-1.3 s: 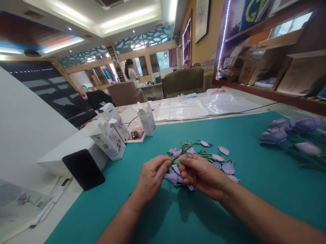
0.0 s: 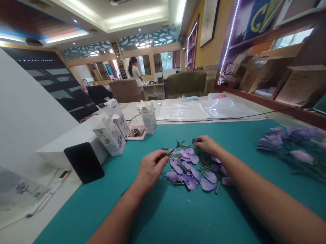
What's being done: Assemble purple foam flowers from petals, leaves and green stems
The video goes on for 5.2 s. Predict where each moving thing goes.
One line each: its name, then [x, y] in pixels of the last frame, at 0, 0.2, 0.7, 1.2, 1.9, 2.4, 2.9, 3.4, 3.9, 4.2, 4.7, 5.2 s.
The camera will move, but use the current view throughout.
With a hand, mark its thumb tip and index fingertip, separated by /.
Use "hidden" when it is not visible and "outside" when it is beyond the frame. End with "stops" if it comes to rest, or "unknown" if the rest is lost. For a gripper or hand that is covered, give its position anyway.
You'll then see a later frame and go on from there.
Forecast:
long green flower stem with leaves: [168, 154] [168, 154] [169, 155] [169, 155] [169, 154] [169, 155] [158, 164] [152, 167] [148, 170] stops
short green branch piece: [195, 140] [198, 141] [201, 142] [201, 142] [201, 143] [201, 144] [202, 142] [183, 152] [171, 154] stops
right hand: [195, 145]/[196, 147] [197, 145]/[199, 148] [200, 146]/[199, 146] [202, 145]/[202, 149] [202, 146]/[202, 148] [202, 149]/[202, 151] [202, 145]/[204, 147] [184, 153]/[189, 155] [174, 153]/[178, 158] stops

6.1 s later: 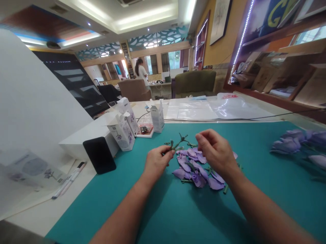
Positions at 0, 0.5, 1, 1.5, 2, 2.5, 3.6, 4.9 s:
long green flower stem with leaves: [168, 152] [167, 154] [164, 168] [194, 177] [189, 174] [175, 178] [177, 179] [173, 178]
short green branch piece: [179, 148] [181, 148] [184, 149] [211, 174] [205, 164] [186, 153] [185, 154] [175, 145]
left hand: [174, 151]/[175, 154] [175, 149]/[176, 153] [177, 148]/[179, 154] [198, 167]/[200, 179] [194, 166]/[197, 172] [181, 158]/[185, 150] [187, 155]/[180, 162] [175, 147]/[172, 154]
right hand: [194, 137]/[195, 143] [185, 146]/[185, 149] [194, 138]/[189, 139] [190, 149]/[187, 146] [194, 141]/[190, 140] [195, 147]/[192, 147] [198, 145]/[195, 144] [230, 157]/[227, 158]

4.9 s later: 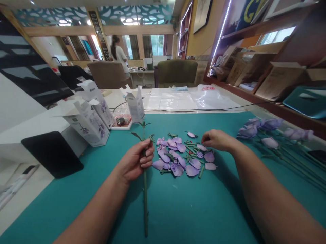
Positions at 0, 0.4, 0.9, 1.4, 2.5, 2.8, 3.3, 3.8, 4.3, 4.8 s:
long green flower stem with leaves: [145, 176] [144, 179] [137, 177] [135, 175] [131, 163] stops
short green branch piece: [151, 138] [151, 138] [146, 137] [145, 142] stops
small purple flower bud: [160, 142] [160, 142] [160, 142] [159, 145] [162, 147] [164, 148] [172, 156] [170, 156] [170, 156] [171, 154]
left hand: [152, 140]/[148, 148] [151, 141]/[148, 149] [147, 138]/[144, 146] [145, 148]/[145, 146] [166, 149]/[166, 147] [172, 151]/[171, 149] [174, 154]/[175, 153] [172, 156]/[177, 153] [172, 153]/[173, 150] [174, 154]/[172, 151]
right hand: [205, 145]/[202, 147] [193, 146]/[190, 148] [160, 137]/[160, 137] [158, 143]/[159, 141] [162, 144]/[166, 144] [166, 150]/[166, 146] [173, 157]/[174, 150] [170, 156]/[174, 151] [171, 154]/[175, 149] [171, 153]/[172, 146]

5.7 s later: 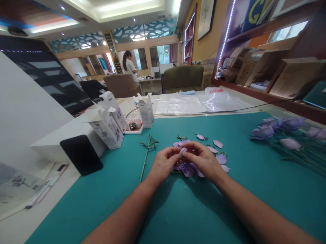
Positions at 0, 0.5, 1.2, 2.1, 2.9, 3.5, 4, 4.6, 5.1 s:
long green flower stem with leaves: [145, 161] [145, 161] [145, 161] [143, 170] [157, 168] [166, 174] [165, 177] stops
short green branch piece: [154, 142] [154, 142] [154, 142] [154, 143] [161, 130] hidden hidden hidden hidden
small purple flower bud: [182, 152] [183, 154] [185, 157] [187, 154] [198, 137] [190, 123] [188, 127] [184, 134] [184, 139]
left hand: [185, 154]/[184, 152] [186, 157]/[185, 156] [187, 160]/[186, 169] [150, 144]/[146, 152] [160, 129]/[162, 138] [174, 138]/[171, 149] [174, 140]/[169, 152] [171, 143]/[167, 155] [175, 146]/[170, 157]
right hand: [182, 152]/[181, 147] [182, 156]/[183, 153] [182, 157]/[184, 158] [183, 152]/[187, 152] [195, 139]/[193, 138] [185, 127]/[183, 127] [180, 135]/[179, 128] [178, 136]/[177, 136] [179, 140]/[177, 141]

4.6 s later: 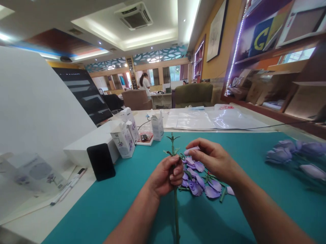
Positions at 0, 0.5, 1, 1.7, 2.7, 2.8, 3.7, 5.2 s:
small purple flower bud: [192, 150] [192, 154] [192, 155] [192, 155] [189, 153] [189, 152] [184, 150] [184, 150]
left hand: [181, 157]/[177, 168] [184, 160]/[179, 170] [185, 161]/[178, 171] [186, 161]/[179, 171] [183, 159]/[179, 167] [183, 158]/[179, 167] [178, 154]/[177, 163] [178, 154]/[175, 163]
right hand: [187, 152]/[186, 152] [188, 156]/[187, 156] [188, 157]/[186, 158] [188, 158]/[186, 158] [186, 156]/[183, 153] [186, 155]/[182, 150] [194, 155]/[192, 155] [194, 167]/[194, 168]

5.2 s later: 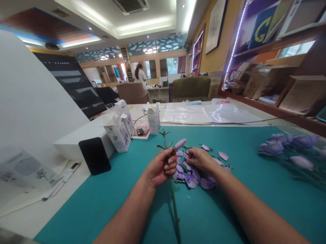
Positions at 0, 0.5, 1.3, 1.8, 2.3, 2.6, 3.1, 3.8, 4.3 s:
purple petal: [188, 155] [189, 155] [193, 147] [183, 147] [181, 147] [181, 147] [181, 146] [185, 150] [185, 149]
left hand: [174, 148]/[171, 157] [174, 148]/[170, 156] [171, 146]/[170, 153] [172, 146]/[169, 154] [172, 147]/[169, 153] [173, 147]/[168, 154] [177, 149]/[172, 155] [181, 153]/[175, 159] [181, 152]/[176, 159]
right hand: [190, 160]/[190, 161] [190, 162]/[187, 156] [191, 148]/[187, 142] [182, 148]/[183, 149] [178, 146]/[184, 152] [178, 145]/[184, 151] [181, 144]/[185, 152] [184, 146]/[189, 155] [183, 146]/[189, 154]

